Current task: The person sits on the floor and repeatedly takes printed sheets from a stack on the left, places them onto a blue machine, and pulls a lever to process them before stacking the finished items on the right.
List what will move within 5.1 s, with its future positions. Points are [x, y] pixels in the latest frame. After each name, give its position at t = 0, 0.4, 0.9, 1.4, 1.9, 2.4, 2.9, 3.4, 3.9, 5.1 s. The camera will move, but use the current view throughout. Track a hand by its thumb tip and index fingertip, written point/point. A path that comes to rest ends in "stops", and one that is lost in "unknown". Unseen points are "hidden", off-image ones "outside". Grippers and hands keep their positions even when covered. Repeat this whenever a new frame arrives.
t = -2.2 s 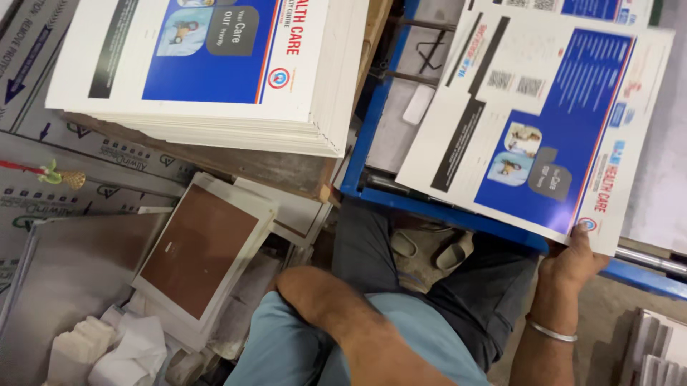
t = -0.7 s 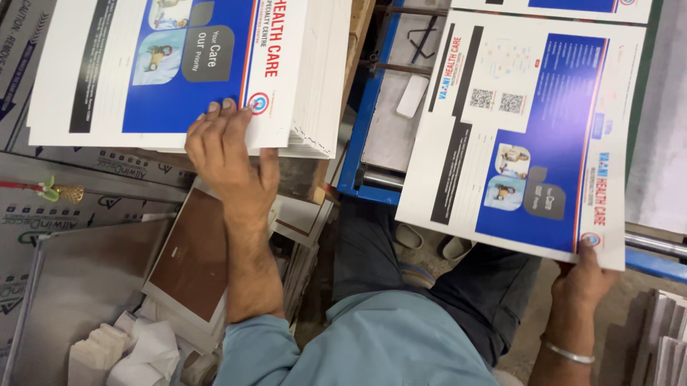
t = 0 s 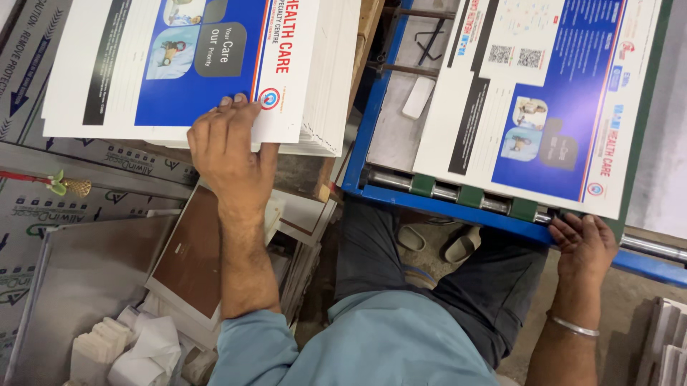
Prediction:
printed health care sheet: [185, 48] [180, 51] [325, 88] [517, 95] [525, 127] [526, 160] [536, 118] [543, 77] stops
printed health care sheet: hidden hidden [124, 65] [124, 65] [186, 57] [188, 54] [186, 50] [180, 48] [183, 50] [414, 66]
left hand: [277, 121]/[255, 104] [246, 127]/[238, 100] [435, 227]/[439, 182] [289, 130]/[255, 83] [268, 120]/[259, 100] [276, 123]/[258, 100] [280, 124]/[259, 96] [282, 124]/[254, 95] [278, 133]/[257, 99] [414, 245]/[406, 195]
right hand: [593, 207]/[588, 203] [562, 207]/[559, 200] [471, 174]/[462, 148] [597, 189]/[613, 180] [604, 223]/[618, 208] [589, 273]/[601, 262] [597, 216]/[605, 204] [590, 224]/[586, 217] [560, 224]/[556, 218] [519, 177]/[521, 157]

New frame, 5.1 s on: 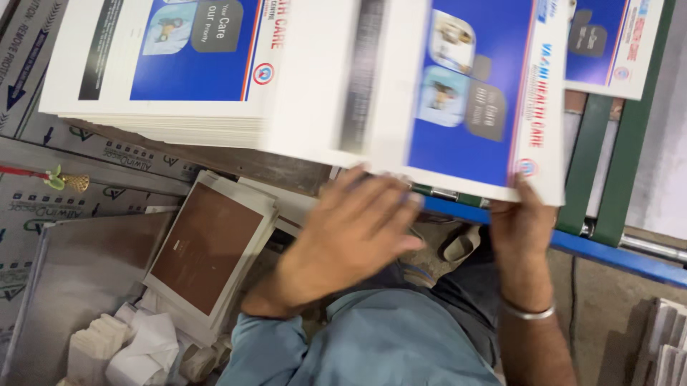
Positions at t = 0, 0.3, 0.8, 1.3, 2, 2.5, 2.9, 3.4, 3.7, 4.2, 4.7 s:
printed health care sheet: [419, 59] [554, 82] [534, 144] [541, 108] [557, 58] [557, 58] [557, 58] [557, 58] [557, 58] [557, 58] hidden
printed health care sheet: [177, 38] [177, 38] [193, 40] [188, 40] [185, 43] [223, 56] [393, 77] [552, 112] [533, 142] [535, 154] [544, 116]
printed health care sheet: hidden hidden hidden hidden hidden [59, 67] [59, 67] [182, 55] [189, 51] [192, 41] [190, 43]
left hand: [415, 241]/[408, 191] [277, 125]/[243, 84] [267, 119]/[247, 97] [271, 115]/[245, 96] [272, 124]/[245, 101] [304, 136]/[301, 109] [414, 234]/[407, 182] [282, 128]/[266, 95] stops
right hand: [520, 176]/[524, 157] [596, 194]/[621, 187] [578, 265]/[593, 252] [587, 210]/[604, 195] [577, 217]/[573, 211] [502, 194]/[488, 166] [525, 161]/[536, 134] [623, 210]/[637, 196] [601, 253]/[613, 242] [586, 273]/[600, 259] [600, 221]/[607, 208]

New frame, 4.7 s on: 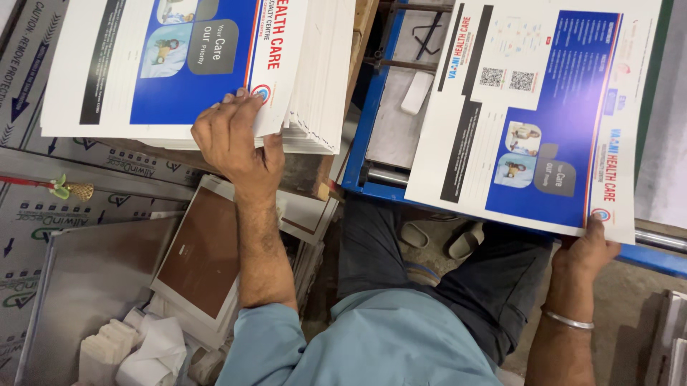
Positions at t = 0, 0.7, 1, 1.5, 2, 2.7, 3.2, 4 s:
printed health care sheet: [535, 109] [548, 58] [548, 58] [548, 58] [548, 58] [548, 58] [548, 58] hidden
printed health care sheet: [180, 48] [173, 47] [129, 43] [326, 74] [538, 97] [526, 133] [529, 132] [548, 48]
printed health care sheet: hidden hidden [232, 65] [232, 65] [168, 52] [180, 51] stops
left hand: [276, 126]/[258, 97] [256, 128]/[240, 89] [201, 83]/[201, 65] [429, 236]/[429, 173] [264, 129]/[248, 94] [273, 124]/[257, 96] [277, 128]/[256, 97] [284, 122]/[253, 96]
right hand: [598, 212]/[605, 199] [585, 222]/[582, 217] [547, 201]/[541, 192] [468, 174]/[468, 150] [602, 196]/[619, 182] [582, 241]/[598, 227] [582, 239]/[595, 225] [592, 198]/[589, 193]

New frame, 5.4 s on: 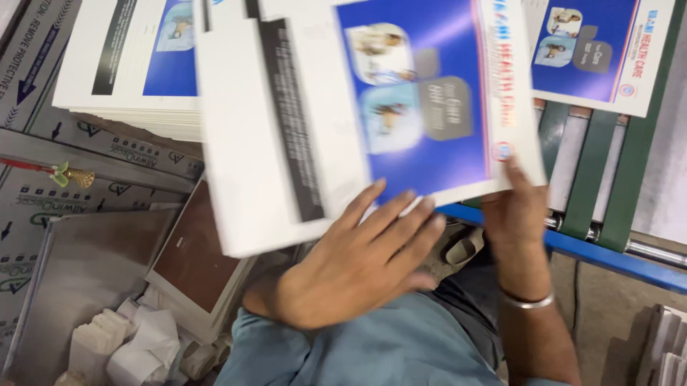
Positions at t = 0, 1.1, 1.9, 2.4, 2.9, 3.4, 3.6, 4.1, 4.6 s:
printed health care sheet: [365, 80] [533, 146] [544, 97] [557, 56] stops
printed health care sheet: [145, 41] [204, 38] [198, 39] [198, 35] [280, 51] [484, 57] [548, 94] [538, 149] [534, 152]
printed health care sheet: hidden hidden hidden hidden [102, 40] [102, 40] [193, 33] [205, 35] [204, 37]
left hand: [426, 281]/[429, 215] [278, 106]/[264, 86] [279, 112]/[264, 88] [279, 115]/[261, 88] [366, 165]/[369, 131] [340, 165]/[324, 120] [287, 122]/[270, 82] [287, 113]/[270, 91] [292, 123]/[271, 98]
right hand: [511, 160]/[508, 139] [594, 262]/[604, 248] [611, 190]/[611, 180] [571, 215]/[565, 210] [484, 191]/[468, 160] [571, 169]/[589, 150] [615, 190]/[635, 180] [593, 257]/[603, 247] [591, 257]/[599, 248]

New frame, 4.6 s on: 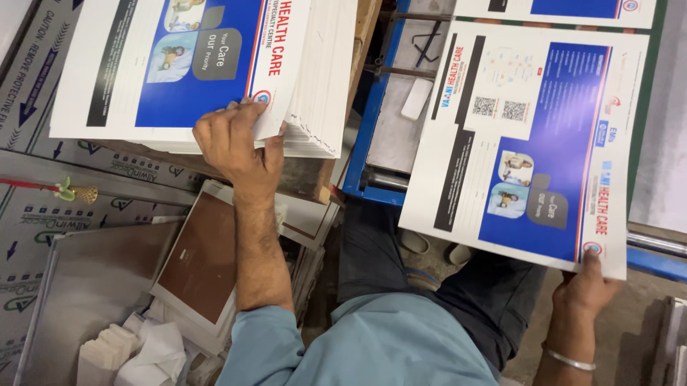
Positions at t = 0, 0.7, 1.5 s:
printed health care sheet: [528, 143] [530, 92] [541, 50]
printed health care sheet: [185, 48] [172, 53] [253, 66]
left hand: [280, 128]/[259, 104] [284, 123]/[245, 94] [344, 171]/[349, 126]
right hand: [591, 246]/[598, 236] [596, 191]/[591, 186] [483, 195]/[473, 161]

